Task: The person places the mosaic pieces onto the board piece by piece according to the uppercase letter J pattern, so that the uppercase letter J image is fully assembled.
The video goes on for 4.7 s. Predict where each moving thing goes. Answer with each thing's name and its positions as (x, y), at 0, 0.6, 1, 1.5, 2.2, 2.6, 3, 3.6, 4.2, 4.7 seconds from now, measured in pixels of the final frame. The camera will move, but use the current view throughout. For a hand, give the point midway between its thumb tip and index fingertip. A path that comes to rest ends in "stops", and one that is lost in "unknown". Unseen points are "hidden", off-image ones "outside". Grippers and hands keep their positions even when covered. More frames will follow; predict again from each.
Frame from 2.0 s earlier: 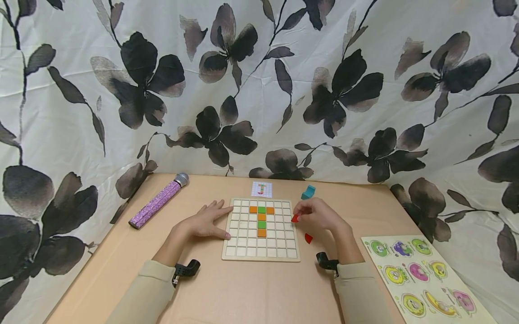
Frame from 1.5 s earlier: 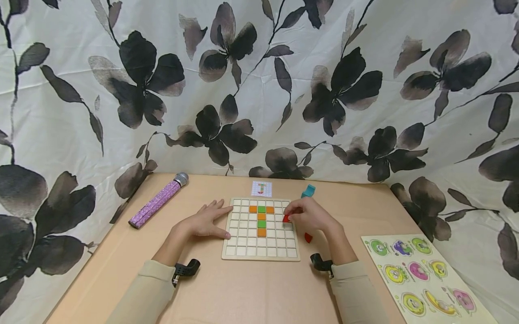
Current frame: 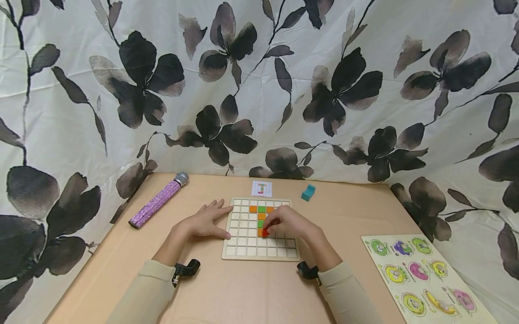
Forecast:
right hand: (263, 232) (259, 238) (258, 240) (259, 243) (257, 244) (257, 244) (257, 244) (262, 232) (275, 220) (290, 217)

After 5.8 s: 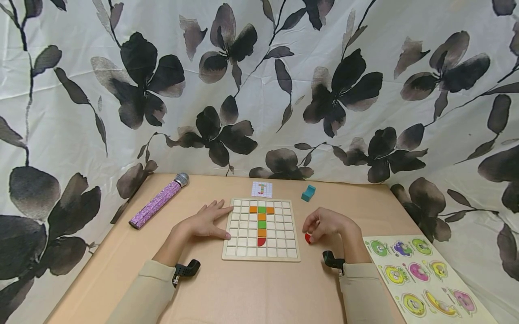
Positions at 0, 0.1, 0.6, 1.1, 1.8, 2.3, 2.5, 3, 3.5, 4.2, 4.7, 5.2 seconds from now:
red quarter-circle mosaic piece: (308, 238) (308, 239) (307, 237) (305, 233) (303, 230) (298, 225) (293, 222) (284, 222) (275, 225) (263, 229) (256, 233) (253, 238)
right hand: (307, 238) (307, 239) (306, 240) (304, 235) (302, 232) (298, 225) (293, 222) (282, 221) (273, 224) (261, 228) (253, 232) (249, 236)

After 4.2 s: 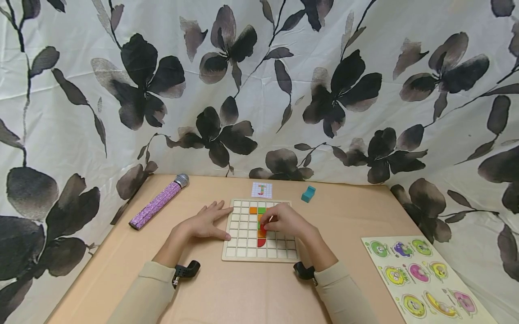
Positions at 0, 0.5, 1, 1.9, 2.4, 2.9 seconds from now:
red quarter-circle mosaic piece: (263, 229) (256, 234) (253, 239) (252, 242) (251, 243) hidden
right hand: (261, 228) (253, 233) (249, 237) (248, 241) (246, 244) unknown

